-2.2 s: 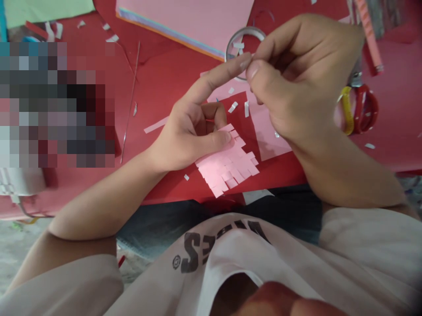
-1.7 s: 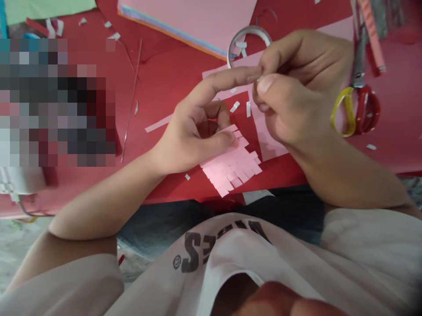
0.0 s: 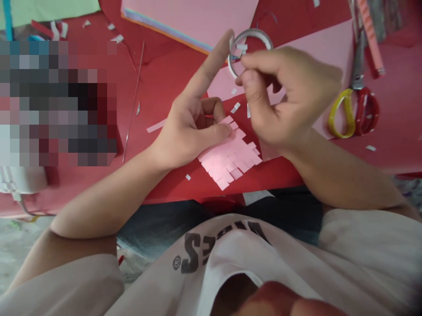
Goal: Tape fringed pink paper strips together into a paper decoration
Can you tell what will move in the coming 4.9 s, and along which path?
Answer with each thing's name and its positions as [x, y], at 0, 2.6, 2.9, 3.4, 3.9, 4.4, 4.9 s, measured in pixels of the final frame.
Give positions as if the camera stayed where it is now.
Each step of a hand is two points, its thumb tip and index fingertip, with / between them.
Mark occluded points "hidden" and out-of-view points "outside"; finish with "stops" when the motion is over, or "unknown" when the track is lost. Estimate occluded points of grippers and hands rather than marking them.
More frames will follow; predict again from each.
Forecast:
fringed pink woven paper piece: [230, 154] [228, 138] stops
left hand: [231, 123]/[251, 38] [238, 104]/[259, 59] [239, 110]/[260, 75] [231, 115]/[232, 101] [227, 116]/[234, 104] [228, 120]/[238, 108] [225, 120]/[229, 111]
right hand: [252, 78]/[235, 65] [236, 106]/[236, 104] [240, 110]/[243, 110] [240, 110]/[240, 108] [243, 103]/[240, 102] [236, 111]/[231, 105] [229, 121]/[227, 113]

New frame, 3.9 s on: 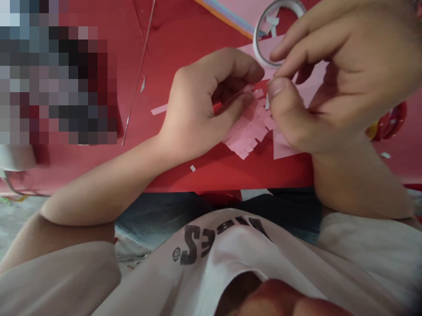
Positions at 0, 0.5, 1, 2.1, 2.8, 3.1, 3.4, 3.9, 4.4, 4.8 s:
fringed pink woven paper piece: [249, 127] [247, 127] [245, 129] [243, 128] [241, 127] [241, 125] [241, 125] [240, 125] [241, 125] [244, 126]
left hand: [252, 101]/[266, 86] [252, 106]/[267, 92] [247, 106]/[255, 95] [244, 106]/[257, 93] [237, 108]/[257, 87] [233, 106]/[257, 84] [240, 106]/[257, 89] [236, 103]/[254, 89] [231, 103]/[259, 86] [281, 86]/[297, 35]
right hand: [277, 85]/[271, 83] [264, 95]/[261, 86] [251, 108]/[253, 96] [256, 102]/[248, 102] [255, 103]/[242, 98] [253, 106]/[244, 88] [256, 105]/[242, 93] [260, 98]/[242, 95] [282, 72]/[267, 60] [257, 98]/[244, 85]

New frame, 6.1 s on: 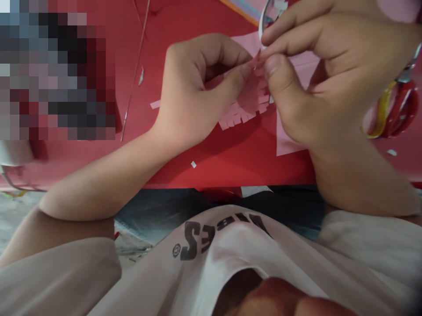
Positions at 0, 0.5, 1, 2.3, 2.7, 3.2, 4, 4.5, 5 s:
fringed pink woven paper piece: [247, 99] [246, 100] [245, 100] [246, 50] [247, 48] [240, 39] [238, 44] [240, 44] [237, 48]
left hand: [257, 70]/[255, 77] [249, 80]/[258, 78] [253, 82]/[261, 81] [228, 21]/[234, 16] [233, 30]/[224, 22] [255, 59]/[228, 19] [238, 50]/[232, 18] [242, 75]/[230, 24] [241, 95]/[234, 29]
right hand: [279, 61]/[256, 62] [271, 71]/[255, 63] [270, 73]/[253, 73] [308, 17]/outside [287, 42]/[315, 4] [272, 60]/[322, 10] [277, 51]/[299, 28] [275, 56]/[274, 49] [278, 55]/[274, 44]

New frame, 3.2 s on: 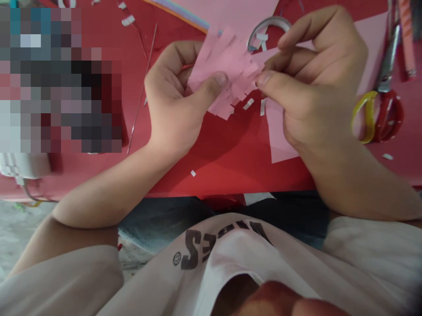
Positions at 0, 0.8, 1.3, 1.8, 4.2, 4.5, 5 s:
fringed pink woven paper piece: [226, 71] [224, 75] [225, 75] [224, 77] [238, 117] stops
left hand: [238, 86]/[215, 58] [225, 79]/[217, 57] [229, 98]/[216, 62] [232, 112]/[220, 64] [254, 98]/[248, 86] [241, 106]/[250, 94] [246, 103]/[252, 97]
right hand: [255, 84]/[286, 50] [257, 77]/[270, 62] [257, 81]/[253, 77] [259, 80]/[253, 74] unknown

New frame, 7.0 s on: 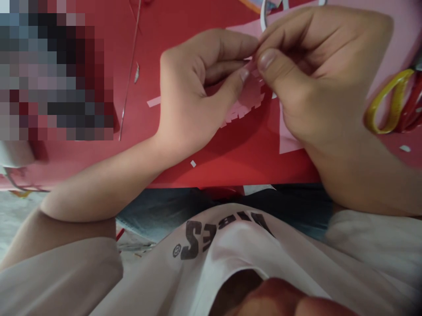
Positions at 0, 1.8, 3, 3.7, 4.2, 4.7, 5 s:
fringed pink woven paper piece: [247, 95] [253, 34] [258, 52] [262, 64] [264, 84] [262, 81] [250, 39]
left hand: [241, 83]/[282, 47] [259, 43]/[264, 40] [264, 64]/[260, 68] [279, 91]/[236, 97] [278, 99]/[218, 109] [270, 81]/[235, 102] [258, 35]/[255, 46]
right hand: [265, 59]/[253, 63] [304, 27]/outside [280, 59]/[285, 30] [298, 55]/[285, 16] unknown

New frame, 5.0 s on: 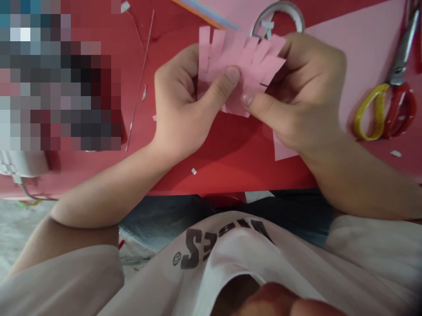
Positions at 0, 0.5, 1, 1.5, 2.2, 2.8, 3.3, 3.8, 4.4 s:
fringed pink woven paper piece: [237, 70] [247, 69] [252, 62] [251, 63] [245, 73] [250, 66] [252, 65] [248, 97] [256, 100]
left hand: [243, 68]/[242, 74] [239, 56]/[214, 45] [213, 61]/[220, 71] [226, 56]/[216, 61] [233, 60]/[230, 60] [228, 56]/[229, 50] [235, 68]/[232, 52] [253, 93]/[249, 96] [242, 100]/[261, 100]
right hand: [236, 101]/[260, 87] [247, 87]/[266, 85] [251, 83]/[273, 81] [259, 77]/[275, 74] [261, 70]/[268, 71] [247, 82]/[262, 52] [250, 85]/[262, 51] [255, 74]/[261, 77] [244, 87]/[250, 96]

